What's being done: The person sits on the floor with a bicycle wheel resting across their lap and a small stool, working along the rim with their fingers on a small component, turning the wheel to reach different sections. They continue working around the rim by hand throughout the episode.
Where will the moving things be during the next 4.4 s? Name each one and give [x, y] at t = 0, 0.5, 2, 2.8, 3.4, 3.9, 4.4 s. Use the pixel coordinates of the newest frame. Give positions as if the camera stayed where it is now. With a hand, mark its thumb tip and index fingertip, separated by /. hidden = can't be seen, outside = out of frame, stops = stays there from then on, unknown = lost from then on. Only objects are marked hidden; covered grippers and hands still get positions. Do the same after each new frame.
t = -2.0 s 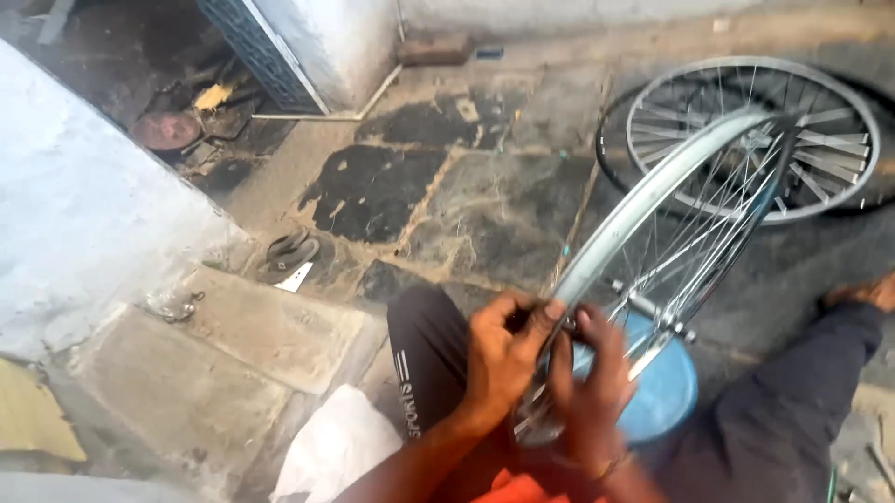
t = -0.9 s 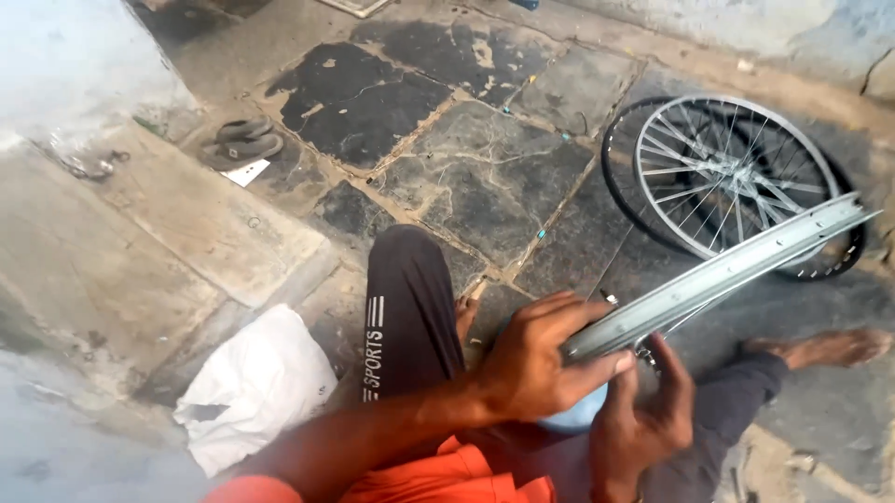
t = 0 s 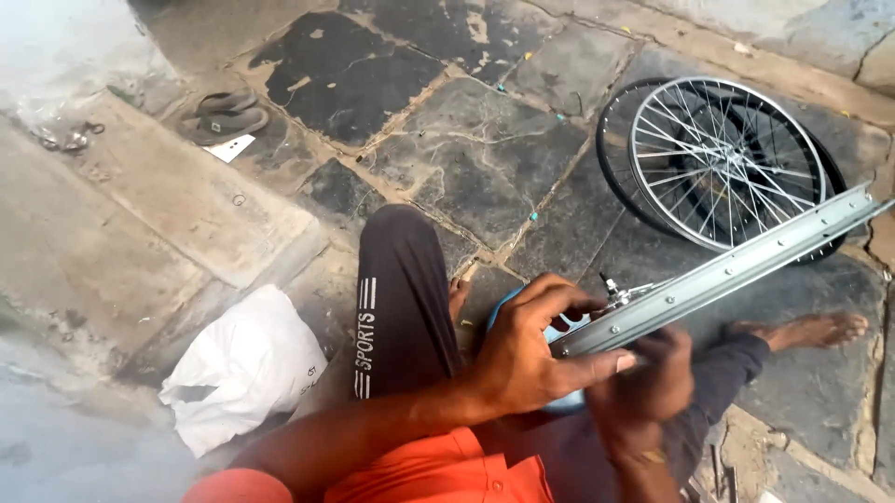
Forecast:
silver spoked bicycle wheel: [713, 279] [720, 285] [718, 280] [716, 272] [725, 277] [749, 269] [730, 295]
small round metal spoke key: hidden hidden hidden hidden hidden [631, 337] [572, 331]
left hand: [618, 362]/[600, 306] [624, 371]/[607, 327] [616, 356]/[595, 298] [620, 365]/[614, 312] [626, 368]/[608, 303] [618, 359]/[621, 311] [580, 352]/[568, 315]
right hand: [601, 341]/[639, 321] [613, 344]/[636, 312] [598, 332]/[615, 300] [590, 334]/[623, 332] [593, 335]/[631, 331] [623, 350]/[662, 341] [561, 344]/[590, 315]

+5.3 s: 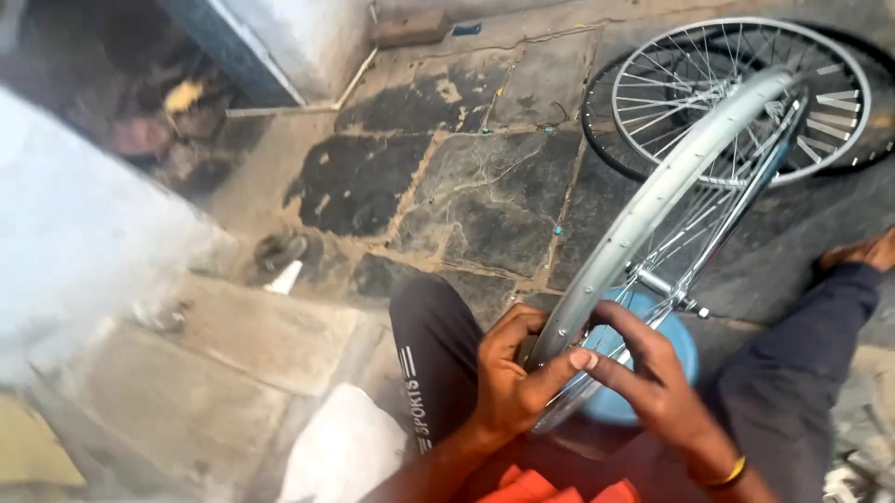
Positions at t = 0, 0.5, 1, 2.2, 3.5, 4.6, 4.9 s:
silver spoked bicycle wheel: [674, 238] [634, 254] [624, 254] [641, 242] [613, 244] [673, 247] [688, 252]
left hand: [583, 361]/[569, 339] [576, 377]/[574, 337] [582, 377]/[578, 337] [591, 367]/[561, 316] [574, 361]/[547, 322] [611, 327]/[593, 272] [581, 343]/[569, 294]
right hand: [593, 353]/[594, 313] [606, 355]/[613, 326] [591, 360]/[603, 344] [608, 345]/[609, 296] [589, 347]/[615, 328] [587, 345]/[605, 323] [603, 342]/[615, 318]

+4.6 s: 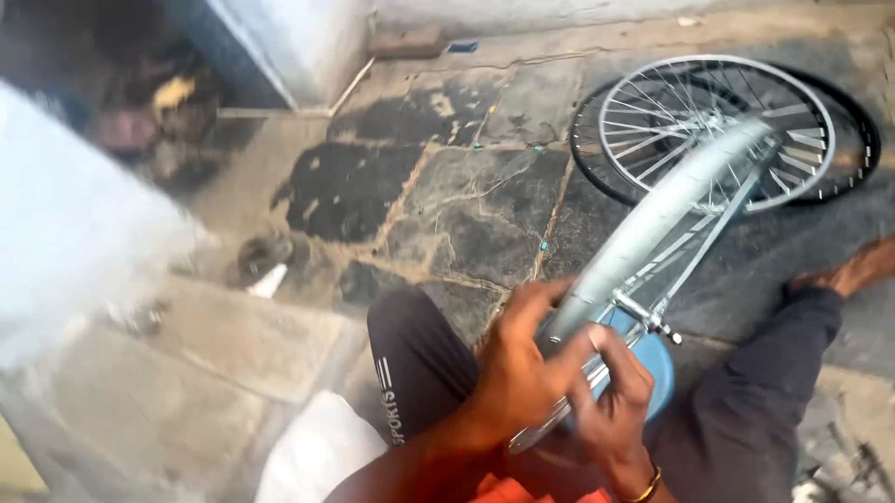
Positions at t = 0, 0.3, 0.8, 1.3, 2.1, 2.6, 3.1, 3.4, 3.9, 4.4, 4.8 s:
silver spoked bicycle wheel: [657, 265] [672, 270] [645, 278] [696, 257] [650, 251] [631, 260] [601, 263] [611, 259] [648, 242] [649, 250] [661, 248]
small round metal spoke key: hidden [591, 340] [541, 332] [585, 333] [597, 350] hidden hidden hidden hidden [541, 320] hidden
left hand: [596, 339]/[581, 286] [566, 354]/[557, 305] [542, 348]/[528, 328] [585, 359]/[584, 333] [577, 360]/[553, 326] [577, 369]/[563, 338] [555, 372]/[547, 323] [562, 361]/[544, 314] [570, 364]/[568, 317] [542, 338]/[519, 296] [558, 342]/[545, 309]
right hand: [572, 356]/[590, 335] [587, 353]/[600, 331] [550, 349]/[545, 294] [576, 355]/[594, 327] [561, 344]/[577, 322] [595, 354]/[606, 317] [581, 358]/[596, 320] [570, 345]/[586, 320] [601, 341]/[618, 318] [533, 334]/[549, 298] [550, 342]/[562, 305]

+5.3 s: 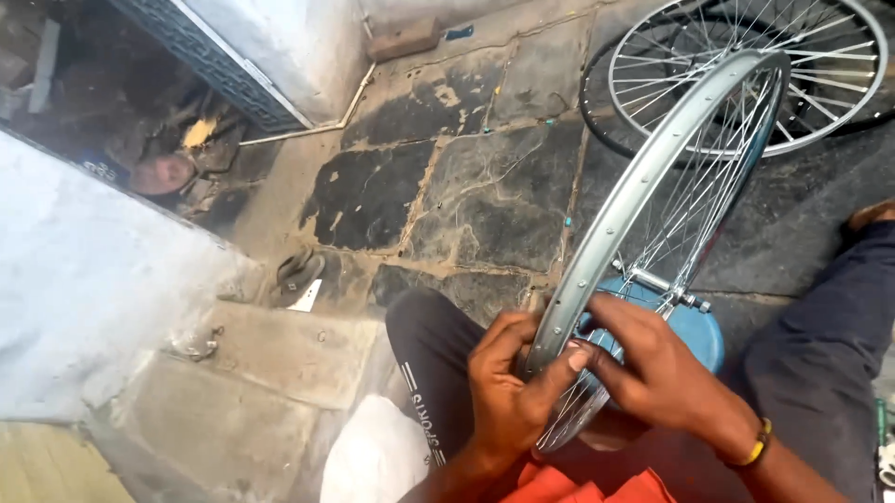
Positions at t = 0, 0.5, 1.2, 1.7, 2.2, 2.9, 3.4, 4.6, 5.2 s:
silver spoked bicycle wheel: [664, 238] [644, 234] [616, 240] [633, 229] [635, 232] [591, 233] [581, 241] [594, 244] [621, 229]
small round metal spoke key: hidden hidden hidden [618, 335] [569, 333] hidden hidden hidden hidden
left hand: [578, 351]/[566, 320] [594, 359]/[575, 323] [572, 361]/[543, 307] [563, 351]/[551, 298] [551, 354]/[536, 319] [551, 358]/[549, 317] [550, 366]/[548, 335] [561, 369]/[554, 326] [578, 366]/[543, 324]
right hand: [578, 342]/[576, 296] [602, 345]/[604, 304] [581, 345]/[592, 313] [598, 349]/[623, 327] [557, 343]/[558, 306] [584, 347]/[595, 313] [595, 352]/[602, 321] [539, 365]/[585, 343] [594, 344]/[580, 297]

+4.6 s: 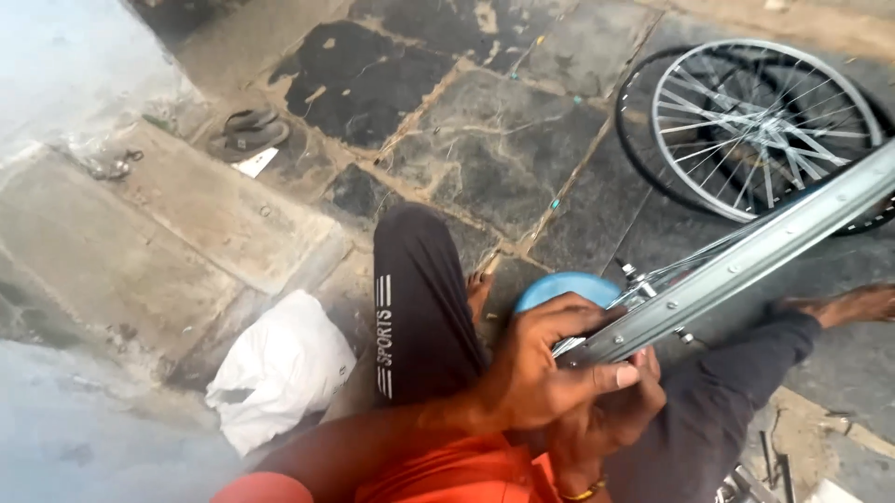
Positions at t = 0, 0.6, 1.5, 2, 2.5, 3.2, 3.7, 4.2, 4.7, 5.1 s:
silver spoked bicycle wheel: [727, 268] [752, 264] [719, 239] [723, 261] [733, 267] [719, 258] [714, 249] [719, 257] [743, 245] [735, 243]
left hand: [630, 376]/[624, 328] [634, 376]/[610, 321] [627, 354]/[623, 308] [627, 365]/[621, 315] [638, 358]/[641, 306] [623, 372]/[617, 335] [622, 359]/[616, 317] [632, 360]/[616, 319] [646, 344]/[636, 294] [628, 349]/[601, 307]
right hand: [582, 357]/[635, 354] [634, 357]/[632, 306] [606, 336]/[641, 327] [583, 345]/[624, 339] [646, 358]/[675, 346] [613, 350]/[643, 340] [605, 350]/[630, 344] [611, 349]/[639, 344] [646, 335]/[672, 318] [606, 341]/[611, 289]

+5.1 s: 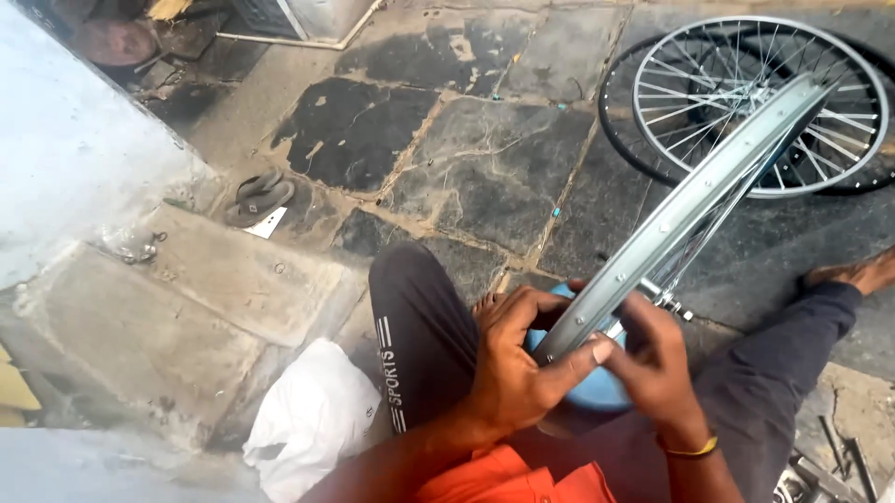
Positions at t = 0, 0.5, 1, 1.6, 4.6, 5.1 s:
silver spoked bicycle wheel: [685, 231] [669, 248] [686, 250] [661, 257] hidden [607, 281]
left hand: [601, 352]/[572, 313] [612, 324]/[594, 271] [620, 369]/[598, 319] [604, 360]/[585, 318] unknown
right hand: [590, 343]/[588, 290] [593, 345]/[621, 329] [612, 349]/[628, 300] [578, 342]/[610, 328] [527, 361]/[531, 320] [571, 368]/[591, 316]

